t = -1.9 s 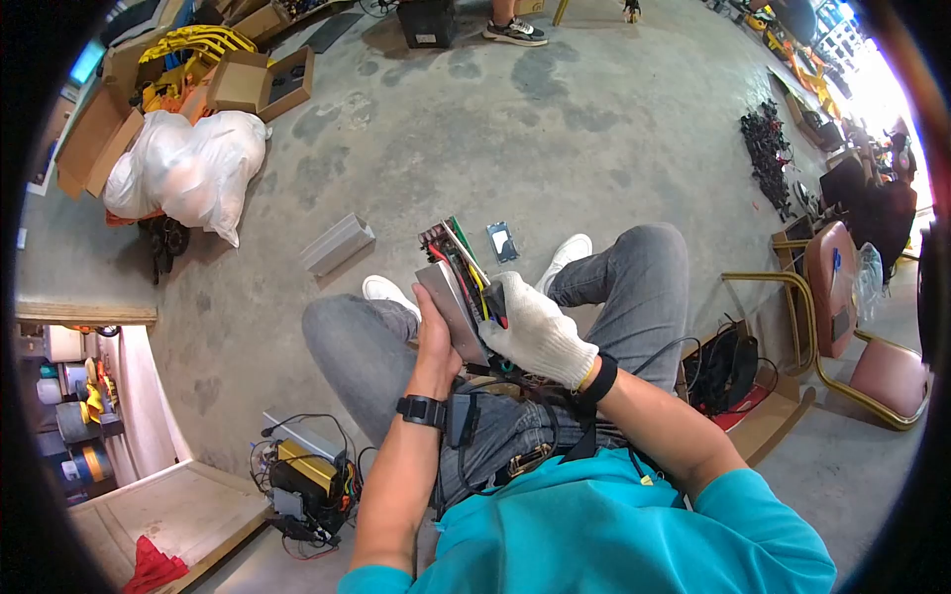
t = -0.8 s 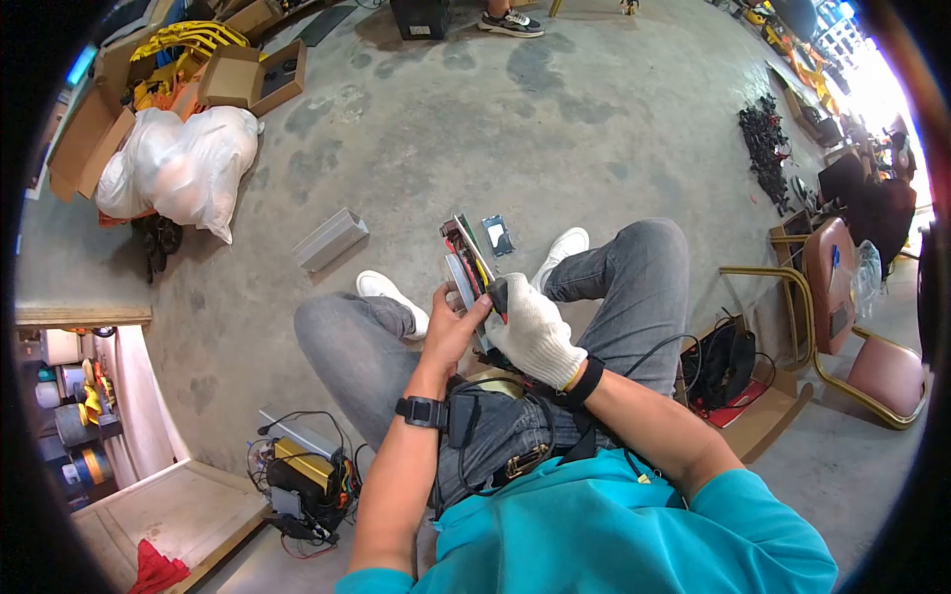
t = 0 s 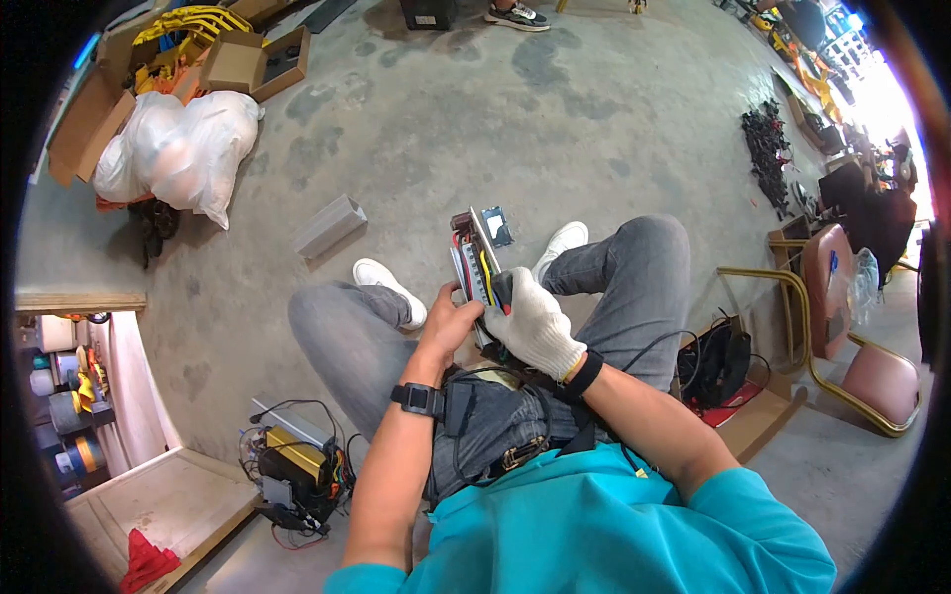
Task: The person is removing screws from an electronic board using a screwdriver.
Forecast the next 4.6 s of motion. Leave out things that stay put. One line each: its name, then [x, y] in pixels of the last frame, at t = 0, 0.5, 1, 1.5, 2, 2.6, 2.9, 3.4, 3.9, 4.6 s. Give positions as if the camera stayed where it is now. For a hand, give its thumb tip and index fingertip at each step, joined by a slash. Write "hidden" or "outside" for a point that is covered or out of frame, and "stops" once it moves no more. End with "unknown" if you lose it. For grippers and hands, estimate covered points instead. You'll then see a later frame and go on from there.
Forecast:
circuit board with metal heat sink and colored wires: [477, 278] [476, 288] [475, 286] [483, 291] [483, 292] [483, 291] [462, 293] [448, 291] stops
screwdriver with black and red handle: [502, 285] [509, 282] [497, 274] [504, 280] [507, 279] [537, 237] [525, 217] [516, 242] [516, 257] [500, 250]
left hand: [477, 303]/[461, 285] [473, 309]/[456, 290] [479, 314]/[456, 289] [477, 320]/[457, 287] [477, 318]/[456, 286] [476, 315]/[455, 287] [459, 315]/[442, 292] [447, 312]/[434, 290] [449, 307]/[438, 287] [454, 304]/[439, 292]
right hand: [487, 312]/[501, 285] [486, 306]/[508, 289] [477, 301]/[503, 278] [489, 304]/[514, 285] [487, 303]/[514, 289] [532, 269]/[538, 249] [527, 228]/[538, 214] [511, 244]/[519, 240] [510, 256]/[522, 255] [497, 251]/[504, 249]

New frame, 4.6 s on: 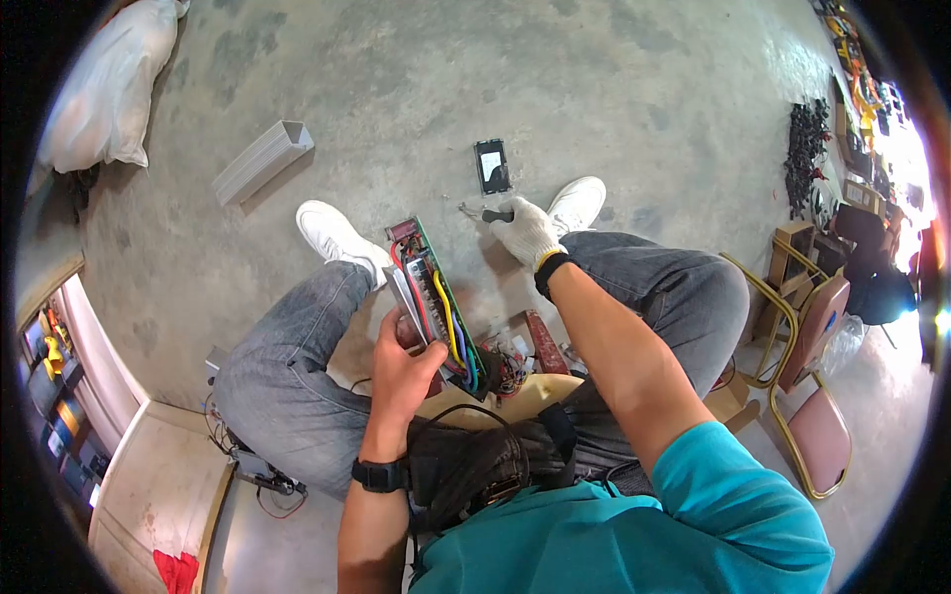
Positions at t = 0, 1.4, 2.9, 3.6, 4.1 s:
circuit board with metal heat sink and colored wires: [432, 304] [464, 304] [477, 308] [476, 313] [472, 306]
screwdriver with black and red handle: [492, 215] [570, 396] [537, 428] [542, 430] [541, 448]
left hand: [437, 342]/[414, 305] [457, 340]/[431, 295] [468, 346]/[447, 301] [468, 354]/[437, 300] [466, 344]/[444, 301]
right hand: [488, 220]/[496, 212] [601, 417]/[602, 380] [571, 448]/[570, 403] [579, 453]/[577, 411] [568, 467]/[574, 441]

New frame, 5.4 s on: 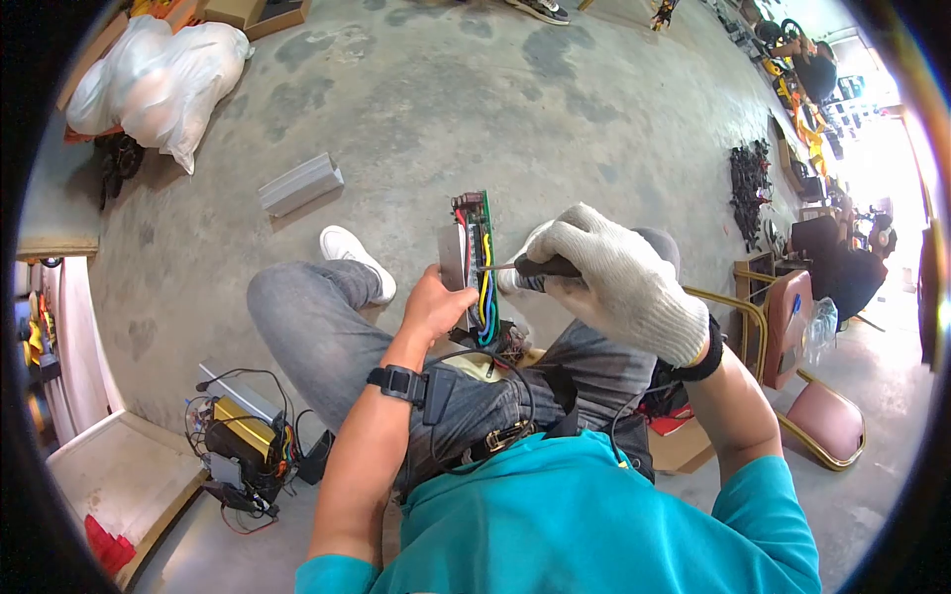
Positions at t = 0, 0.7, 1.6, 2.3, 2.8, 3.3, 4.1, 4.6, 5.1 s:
screwdriver with black and red handle: [532, 266] [524, 270] [538, 270] [548, 275] [537, 284] [526, 277] [536, 278] [541, 278] [555, 279]
right hand: [552, 282]/[543, 260] [547, 292]/[535, 269] [557, 283]/[561, 252] [570, 287]/[573, 258] [562, 301]/[555, 275] [550, 300]/[538, 279] [552, 294]/[557, 268] [555, 297]/[559, 272] [581, 291]/[584, 264]

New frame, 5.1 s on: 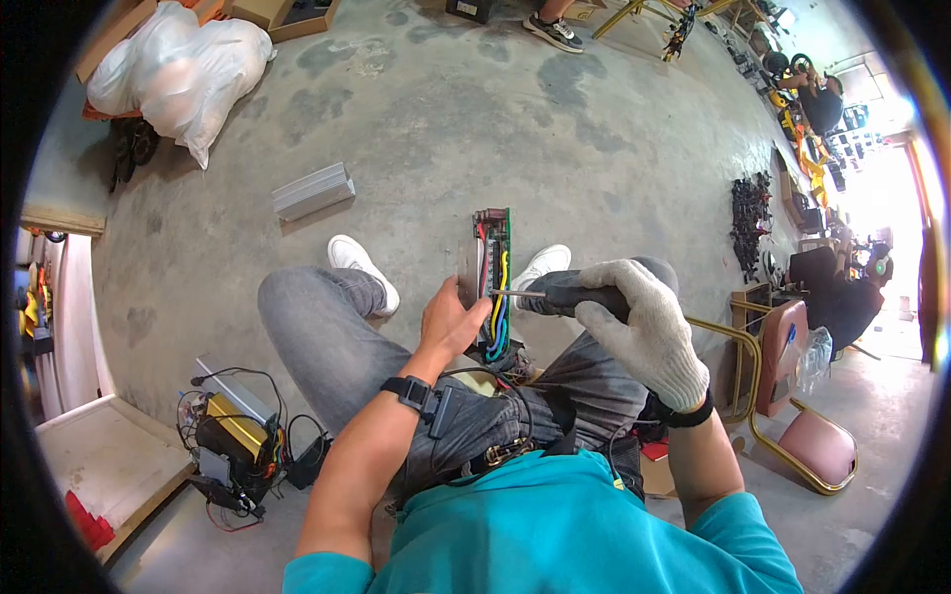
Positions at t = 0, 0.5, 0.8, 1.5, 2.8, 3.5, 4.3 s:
right hand: [586, 309]/[589, 285] [580, 300]/[587, 275] [579, 302]/[589, 280] [581, 310]/[582, 281] [574, 279]/[583, 271] [583, 294]/[593, 276] [562, 303]/[566, 275]

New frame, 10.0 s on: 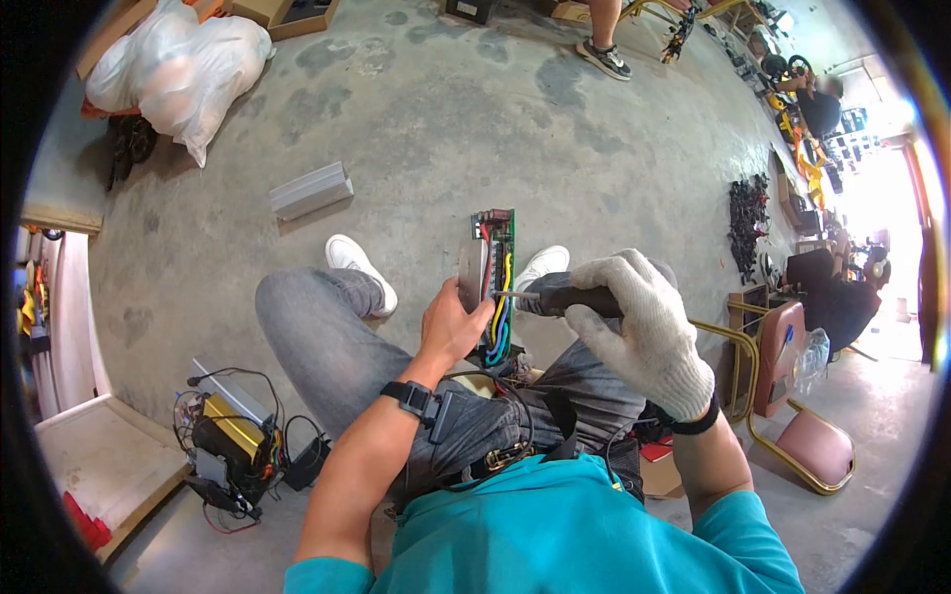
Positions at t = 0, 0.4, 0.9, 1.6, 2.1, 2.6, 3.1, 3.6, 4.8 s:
screwdriver with black and red handle: [557, 298] [552, 298] [546, 299] [554, 296] [558, 294] [547, 294] [554, 304] [561, 281] [567, 273]
right hand: [574, 315]/[585, 285] [563, 315]/[578, 292] [557, 315]/[572, 293] [572, 298]/[583, 276] [581, 302]/[590, 276] [563, 314]/[564, 285] [579, 326]/[574, 299] [588, 278]/[595, 256] [592, 247]/[602, 247]

